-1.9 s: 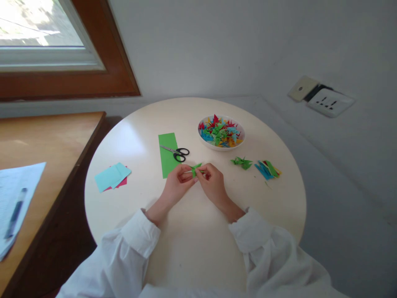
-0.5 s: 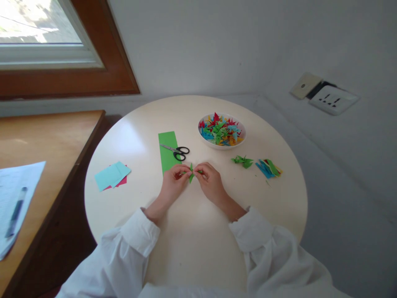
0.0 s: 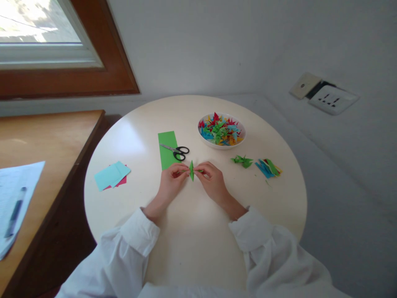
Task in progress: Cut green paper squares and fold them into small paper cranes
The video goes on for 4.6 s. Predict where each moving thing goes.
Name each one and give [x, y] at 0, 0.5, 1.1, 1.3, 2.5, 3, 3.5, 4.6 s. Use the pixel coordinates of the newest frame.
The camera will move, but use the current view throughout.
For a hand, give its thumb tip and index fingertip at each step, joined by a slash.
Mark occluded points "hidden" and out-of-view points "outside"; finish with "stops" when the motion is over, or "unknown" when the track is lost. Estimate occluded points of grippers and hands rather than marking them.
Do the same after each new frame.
left hand: [191, 171]/[190, 171] [191, 172]/[189, 170] [191, 174]/[189, 171] [191, 172]/[189, 171] [187, 166]/[187, 170] [184, 163]/[186, 165] [187, 165]/[187, 167] [194, 173]/[190, 171]

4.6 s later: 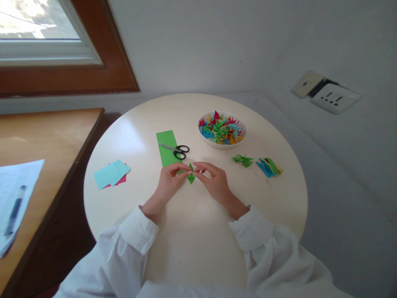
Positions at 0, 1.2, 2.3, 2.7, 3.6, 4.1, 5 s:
right hand: [193, 173]/[192, 165] [195, 172]/[194, 166] [193, 172]/[193, 173] [195, 169]/[196, 170] [193, 171]/[200, 166] [191, 175]/[190, 170] [192, 174]/[191, 171]

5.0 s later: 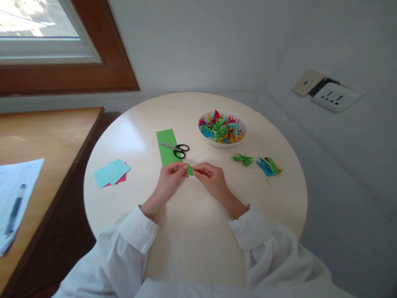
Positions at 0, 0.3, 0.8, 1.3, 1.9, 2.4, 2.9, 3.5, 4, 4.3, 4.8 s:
right hand: [192, 173]/[191, 171] [194, 172]/[193, 171] [194, 172]/[193, 172] [192, 173]/[193, 173] [192, 172]/[191, 174] [194, 170]/[194, 169] [195, 170]/[192, 165] stops

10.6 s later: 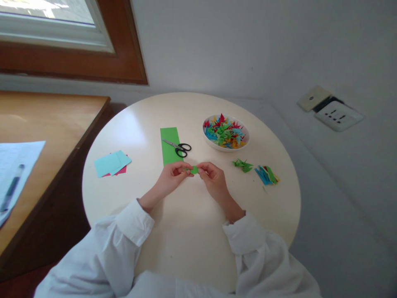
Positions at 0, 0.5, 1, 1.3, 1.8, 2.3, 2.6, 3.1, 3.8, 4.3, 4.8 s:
left hand: [194, 173]/[194, 171] [195, 171]/[193, 167] [196, 172]/[193, 168] [196, 171]/[192, 170] [195, 170]/[193, 172] [193, 169]/[191, 170] [193, 169]/[190, 169] [194, 167]/[184, 169] [196, 169]/[184, 166] [194, 169]/[187, 159] [193, 167]/[188, 172]

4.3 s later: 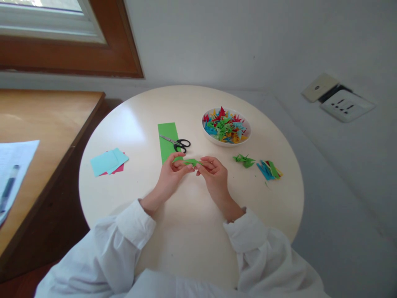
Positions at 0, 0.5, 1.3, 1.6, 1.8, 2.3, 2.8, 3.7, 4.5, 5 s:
small green paper crane: [192, 162] [190, 163] [189, 167] [189, 169] [189, 170] [189, 171] [188, 172] [191, 169] stops
left hand: [194, 165]/[186, 156] [192, 163]/[188, 169] [192, 164]/[193, 158] [192, 166]/[193, 159] [192, 167]/[191, 159] [194, 169]/[191, 161] [193, 168]/[190, 162] [190, 171]/[191, 169] stops
right hand: [196, 165]/[201, 161] [192, 167]/[198, 167] [192, 169]/[190, 166] [190, 173]/[189, 169] [191, 174]/[190, 170] [191, 175]/[192, 172] [189, 173]/[192, 174] [193, 170]/[193, 171] [193, 170]/[195, 169] [193, 169]/[200, 167]

